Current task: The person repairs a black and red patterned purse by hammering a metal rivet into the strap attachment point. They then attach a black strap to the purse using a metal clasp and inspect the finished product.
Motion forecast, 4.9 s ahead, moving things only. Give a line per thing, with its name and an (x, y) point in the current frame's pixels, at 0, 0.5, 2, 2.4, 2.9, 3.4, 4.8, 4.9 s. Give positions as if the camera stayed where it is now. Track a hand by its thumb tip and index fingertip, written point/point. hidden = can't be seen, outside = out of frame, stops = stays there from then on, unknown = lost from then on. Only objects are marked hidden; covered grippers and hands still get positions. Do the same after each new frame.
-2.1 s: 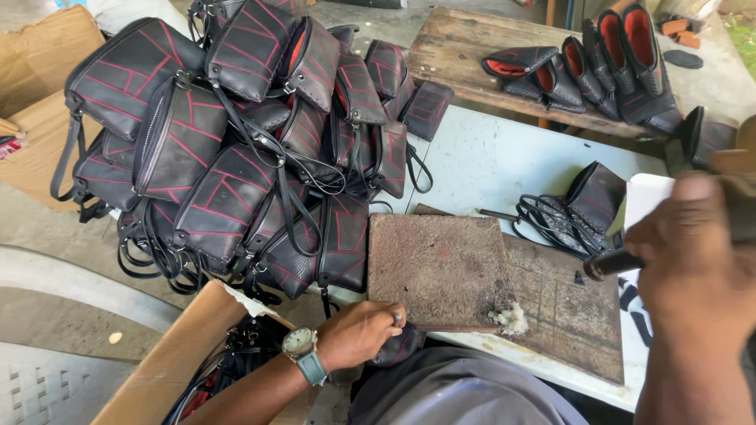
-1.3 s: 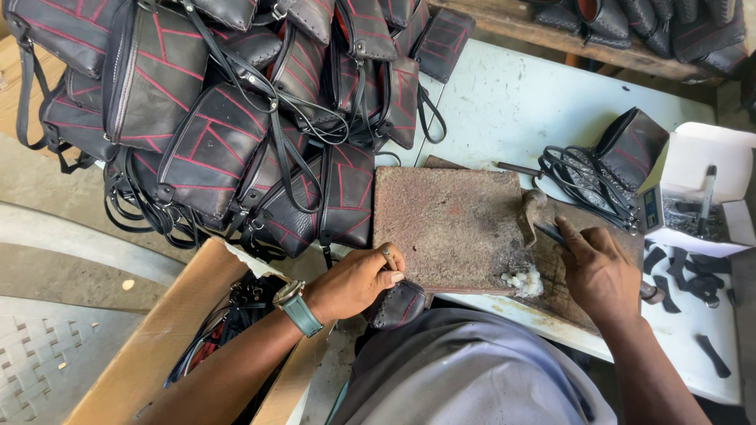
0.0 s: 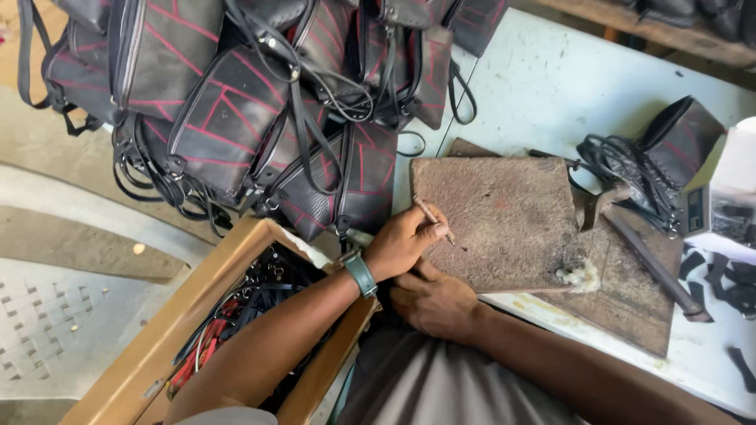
black purse with red line pattern: (387, 302) (388, 300) (412, 306) (425, 293) (419, 278) (424, 280) (427, 299) (426, 299)
thin metal punch: (433, 221) (418, 216) (406, 340) (442, 339) (435, 313) (429, 310) (446, 236) (441, 232)
left hand: (445, 232)/(440, 230) (424, 226)/(426, 226) (399, 346)/(413, 323) (417, 330)/(437, 311) (424, 310)/(425, 301) (418, 313)/(421, 293) (453, 253)/(459, 242) (447, 249)/(451, 239)
right hand: (404, 319)/(397, 308) (413, 337)/(410, 328) (468, 293)/(448, 254) (481, 299)/(455, 266) (465, 323)/(460, 285) (448, 317)/(460, 264) (453, 317)/(451, 291) (458, 314)/(447, 288)

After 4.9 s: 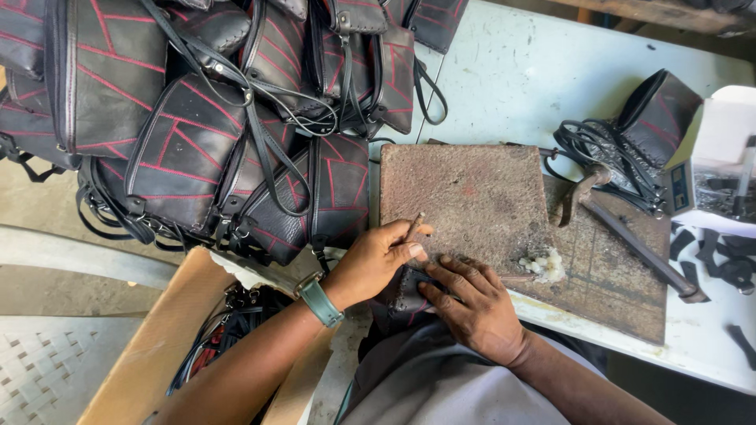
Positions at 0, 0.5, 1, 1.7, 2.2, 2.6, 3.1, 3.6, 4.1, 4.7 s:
metal claw hammer: (614, 223) (614, 223) (614, 223) (614, 223) (614, 223) (616, 214) outside outside (607, 220) (613, 233)
thin metal punch: (413, 229) (398, 241) (389, 235) (394, 242) (408, 247) (413, 252) (416, 257) (416, 259) (408, 257) (456, 188)
left hand: (420, 245)/(425, 235) (419, 259)/(411, 250) (412, 247)/(409, 245) (410, 256)/(405, 250) (414, 267)/(410, 258) (419, 267)/(416, 258) (423, 267)/(421, 264) (422, 266)/(419, 260) (416, 265)/(413, 262) (402, 264)/(403, 259)
right hand: (438, 309)/(423, 284) (435, 308)/(424, 279) (427, 306)/(449, 263) (428, 308)/(424, 275) (435, 310)/(433, 279) (606, 231)/(629, 211) (673, 163)/(691, 162) (598, 203)/(603, 189) (608, 230)/(605, 202) (406, 304)/(391, 288)

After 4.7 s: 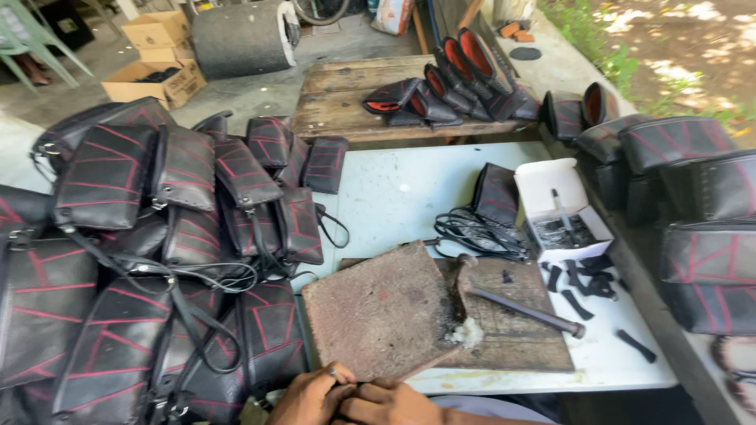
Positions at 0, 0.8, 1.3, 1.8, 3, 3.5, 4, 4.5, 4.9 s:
black purse with red line pattern: (358, 414) (356, 409) (439, 328) (406, 269) (392, 309) (431, 255) (447, 267) (449, 271) (448, 258)
thin metal punch: (353, 309) (389, 237) stops
left hand: (350, 388)/(349, 382) (381, 254)/(371, 250) (394, 228)/(391, 222) (405, 295)/(397, 249) (393, 293)/(380, 274) (431, 239)/(416, 226) (446, 244)/(429, 234) (444, 243)/(431, 235) (449, 246)/(427, 230)
right hand: outside/(341, 420) outside/(401, 412) (475, 354)/(506, 334) (426, 265)/(434, 243) (479, 232)/(480, 230) (487, 228)/(488, 223) (468, 268)/(487, 253) (472, 268)/(492, 256) (478, 272)/(491, 256)

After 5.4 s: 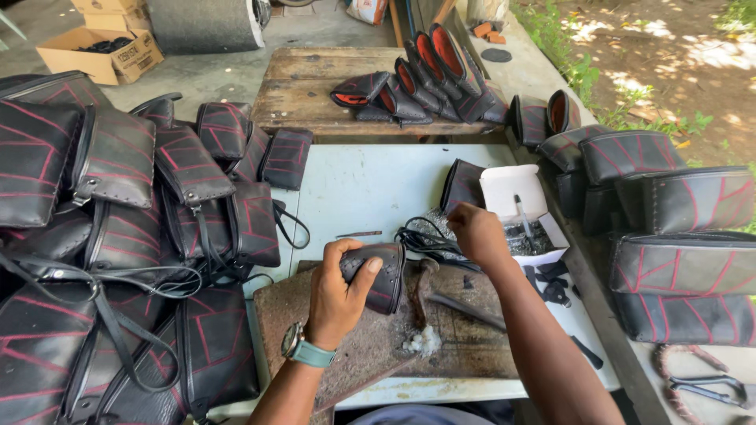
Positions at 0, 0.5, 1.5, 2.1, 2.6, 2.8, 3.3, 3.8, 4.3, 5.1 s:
black purse with red line pattern: (376, 275) (386, 278) (412, 284) (408, 260) (410, 269) (414, 272) (430, 274) (437, 271) (438, 255) (464, 298)
left hand: (376, 263)/(357, 245) (387, 269)/(371, 249) (407, 274)/(388, 250) (405, 250)/(390, 231) (407, 258)/(393, 238) (412, 260)/(398, 237) (426, 269)/(410, 241) (430, 266)/(414, 242) (445, 277)/(437, 254) (466, 310)/(455, 276)
right hand: (454, 225)/(453, 222) (461, 218)/(460, 226) (435, 270)/(456, 262) (435, 249)/(438, 241) (432, 255)/(437, 229) (434, 254)/(443, 226) (452, 265)/(463, 243) (458, 266)/(467, 242) (458, 278)/(468, 243) (603, 340)/(598, 338)

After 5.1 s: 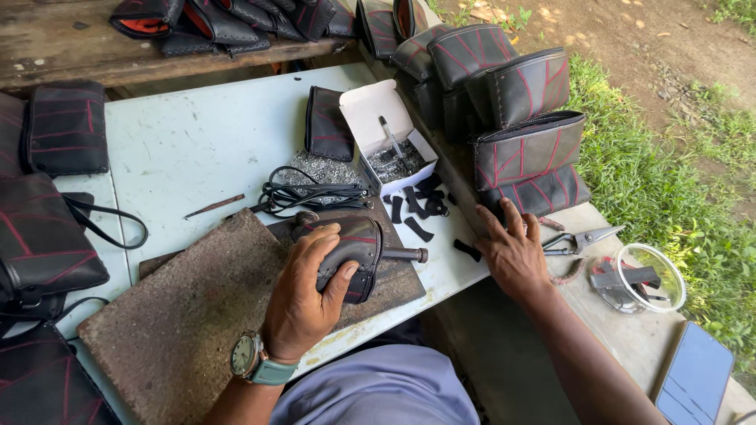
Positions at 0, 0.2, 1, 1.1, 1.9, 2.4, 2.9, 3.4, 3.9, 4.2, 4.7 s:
black purse with red line pattern: (348, 257) (333, 259) (278, 259) (276, 261) (235, 299) (216, 270) (203, 279) (217, 268) (204, 261) (187, 257) (208, 282)
left hand: (354, 269)/(333, 236) (338, 265)/(315, 232) (276, 261)/(240, 234) (275, 264)/(239, 239) (249, 313)/(207, 294) (245, 324)/(235, 275) (246, 345)/(230, 288) (267, 323)/(253, 268) (273, 297)/(255, 257) (283, 278)/(269, 247) (335, 177)/(341, 175)
right hand: (484, 249)/(480, 247) (485, 254)/(480, 248) (481, 244)/(480, 241) (484, 246)/(480, 240) (335, 168)/(324, 166) (408, 168)/(404, 161) (401, 168)/(395, 165) (404, 205)/(411, 186) (407, 200)/(409, 194) stops

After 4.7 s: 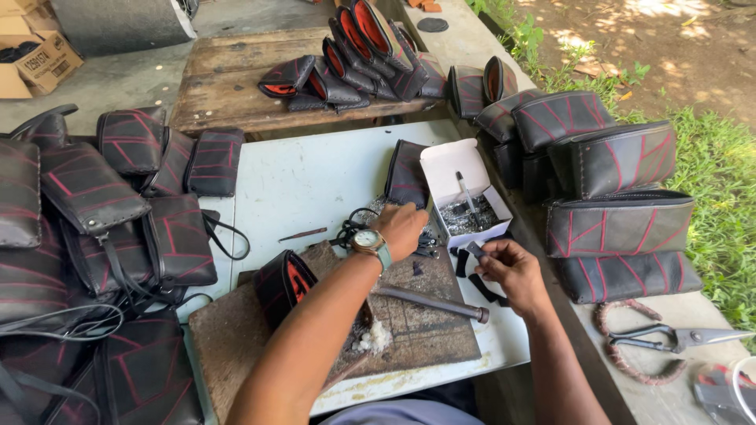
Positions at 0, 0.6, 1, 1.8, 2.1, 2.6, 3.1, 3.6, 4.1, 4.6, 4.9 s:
black wrist strap with metal clasp: (423, 242) (416, 213) (402, 297) (396, 320) (392, 322) (395, 348) (386, 365) (398, 398) (398, 382) (397, 377) (402, 386)
small black leather tab: (476, 250) (470, 245) (442, 268) (422, 295) (412, 294) (413, 320) (412, 329) (420, 365) (412, 343) (418, 348) (417, 351)
left hand: (411, 229)/(416, 227) (428, 208)/(419, 205) (409, 280)/(408, 268) (396, 300)/(397, 284) (389, 304)/(392, 290) (394, 325)/(400, 309) (396, 343)/(401, 323) (404, 380)/(404, 359) (405, 362)/(405, 341) (400, 372)/(401, 343) (406, 367)/(406, 340)
right hand: (485, 258)/(484, 250) (465, 256)/(473, 243) (449, 279)/(445, 269) (413, 309)/(416, 290) (415, 312)/(417, 302) (415, 335)/(422, 329) (410, 341)/(423, 337) (413, 373)/(436, 374) (411, 358)/(431, 359) (419, 364)/(436, 350) (413, 363)/(432, 364)

